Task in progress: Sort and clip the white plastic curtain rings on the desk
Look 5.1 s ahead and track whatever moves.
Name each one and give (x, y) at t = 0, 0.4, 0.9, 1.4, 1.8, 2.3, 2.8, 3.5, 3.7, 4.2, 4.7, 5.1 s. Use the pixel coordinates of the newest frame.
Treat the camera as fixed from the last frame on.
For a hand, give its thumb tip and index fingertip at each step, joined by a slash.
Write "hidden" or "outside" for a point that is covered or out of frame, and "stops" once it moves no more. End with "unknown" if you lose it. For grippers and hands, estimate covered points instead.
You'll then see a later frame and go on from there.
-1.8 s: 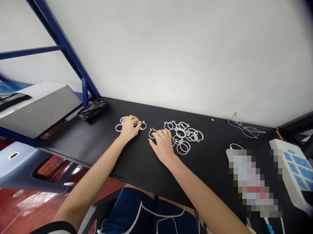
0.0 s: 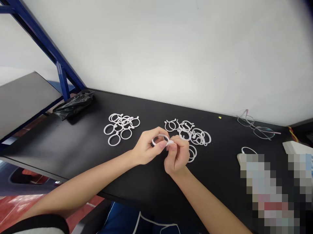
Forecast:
white plastic curtain ring: (160, 140) (153, 143) (151, 145) (150, 146) (138, 130) hidden hidden hidden hidden hidden hidden hidden
white plastic curtain ring: (169, 127) (169, 127) (169, 127) (169, 127) (169, 127) (169, 127) (160, 130) (164, 129) (163, 129) (158, 132) (152, 132) (152, 131)
left hand: (165, 142)/(167, 139) (156, 134)/(158, 145) (156, 133)/(157, 147) (154, 133)/(156, 147) (153, 141)/(147, 128) (130, 134)/(126, 125) (127, 135)/(125, 126) (155, 141)/(161, 139) (152, 138)/(160, 128) (154, 139)/(161, 122) (154, 139)/(156, 125) (153, 140)/(156, 123)
right hand: (171, 145)/(168, 145) (162, 151)/(157, 154) (160, 154)/(154, 157) (158, 154)/(153, 159) (154, 146)/(155, 148) (150, 140)/(158, 128) (153, 140)/(154, 134) (164, 136)/(166, 123) (163, 137)/(168, 126) (163, 140)/(164, 136) (162, 140)/(161, 138) (161, 141)/(160, 138)

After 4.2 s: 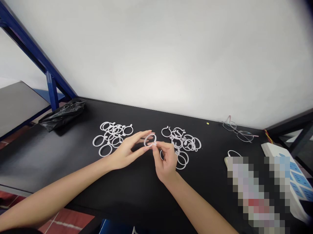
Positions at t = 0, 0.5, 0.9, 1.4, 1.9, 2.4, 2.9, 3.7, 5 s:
white plastic curtain ring: (150, 140) (145, 140) (145, 140) (145, 142) (145, 143) (146, 144) (147, 144) (140, 133) hidden
white plastic curtain ring: (166, 132) (166, 132) (166, 132) (166, 132) (166, 132) (166, 132) (166, 132) (166, 132) (155, 139)
left hand: (146, 148)/(153, 130) (146, 147)/(148, 133) (145, 149)/(148, 132) (145, 149)/(149, 134) (145, 148)/(150, 136) (145, 149)/(150, 138) (146, 146)/(151, 137) (139, 130)/(145, 126) (128, 139)/(130, 129)
right hand: (155, 148)/(155, 144) (154, 148)/(153, 146) (153, 149)/(152, 147) (154, 150)/(154, 156) (154, 150)/(153, 157) (154, 150)/(154, 159) (155, 150)/(153, 157) (148, 145)/(152, 135) (151, 145)/(146, 144)

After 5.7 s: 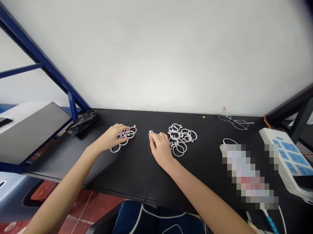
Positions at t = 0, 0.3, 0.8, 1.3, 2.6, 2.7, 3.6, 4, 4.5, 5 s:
white plastic curtain ring: (153, 135) (153, 132) (155, 131) (148, 130) (146, 137) (145, 138) (139, 137) (139, 139) stops
left hand: (130, 137)/(131, 130) (136, 137)/(137, 128) (154, 137)/(159, 132) (151, 137)/(151, 129) (147, 138)/(151, 142) (146, 138)/(151, 139) (143, 133)/(145, 142) (142, 134)/(143, 144) stops
right hand: (152, 138)/(147, 137) (153, 137)/(148, 135) (154, 137)/(154, 135) (150, 140)/(152, 136) (150, 141)/(152, 149) (149, 142)/(150, 149) (146, 146)/(152, 154) (145, 148)/(151, 155) stops

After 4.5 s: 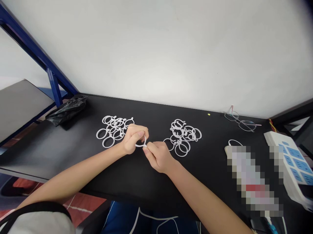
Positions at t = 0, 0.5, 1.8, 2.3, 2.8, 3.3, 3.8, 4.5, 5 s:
white plastic curtain ring: (140, 140) (140, 140) (123, 119) (128, 123) (128, 129) hidden hidden hidden hidden
left hand: (144, 131)/(144, 143) (144, 131)/(143, 143) (121, 118)/(124, 119) (127, 116)/(130, 120) (128, 118)/(130, 122) (128, 119)/(131, 122) (130, 117)/(133, 119) (132, 116)/(135, 119) (146, 130)/(156, 127)
right hand: (145, 148)/(151, 158) (145, 148)/(150, 157) (145, 141)/(153, 151) (145, 141)/(153, 151) (152, 135)/(151, 133) (153, 135)/(158, 124) (153, 135)/(159, 123) (162, 135)/(153, 128) (158, 133)/(149, 130)

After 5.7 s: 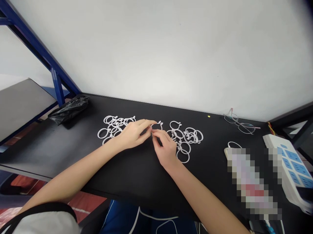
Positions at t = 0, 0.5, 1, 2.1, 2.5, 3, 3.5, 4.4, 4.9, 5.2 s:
white plastic curtain ring: (156, 127) (155, 129) (149, 129) (145, 130) (143, 132) (143, 132) (143, 132) (113, 120) hidden hidden
left hand: (150, 129)/(156, 124) (150, 127)/(156, 124) (150, 124)/(154, 127) (150, 128)/(152, 129) (141, 126)/(147, 133) (142, 123)/(147, 133) (141, 122)/(147, 133) (116, 108)/(122, 119) (128, 112)/(135, 118) (167, 130)/(170, 123)
right hand: (155, 135)/(149, 135) (156, 135)/(148, 136) (154, 134)/(153, 128) (154, 136)/(150, 135) (150, 139)/(147, 138) (151, 139)/(146, 139) (150, 139)/(148, 139) (153, 138)/(151, 140) (155, 139)/(153, 143) (166, 142)/(164, 153)

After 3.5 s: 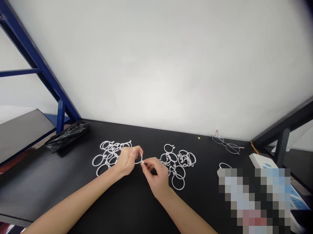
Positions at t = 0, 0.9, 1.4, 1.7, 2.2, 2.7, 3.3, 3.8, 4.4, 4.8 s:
white plastic curtain ring: (137, 157) (112, 144) hidden hidden hidden hidden hidden hidden hidden hidden
white plastic curtain ring: (169, 148) (169, 148) (169, 148) (169, 148) (156, 147) (147, 148) (144, 153) (145, 154) (142, 157) (138, 160)
left hand: (136, 148)/(141, 158) (114, 135)/(118, 144) (125, 138)/(131, 142) (160, 153)/(163, 146) (155, 153)/(156, 146) (148, 152)/(148, 142) (147, 157)/(148, 147) (147, 158)/(150, 148) (140, 151)/(148, 154) (133, 149)/(144, 159)
right hand: (144, 163)/(142, 164) (147, 162)/(145, 165) (148, 163)/(147, 168) (159, 167)/(158, 179) (160, 166)/(158, 177) (159, 164)/(157, 174) (148, 164)/(148, 162) (151, 164)/(154, 159) (148, 167)/(148, 165) (144, 169)/(143, 176)

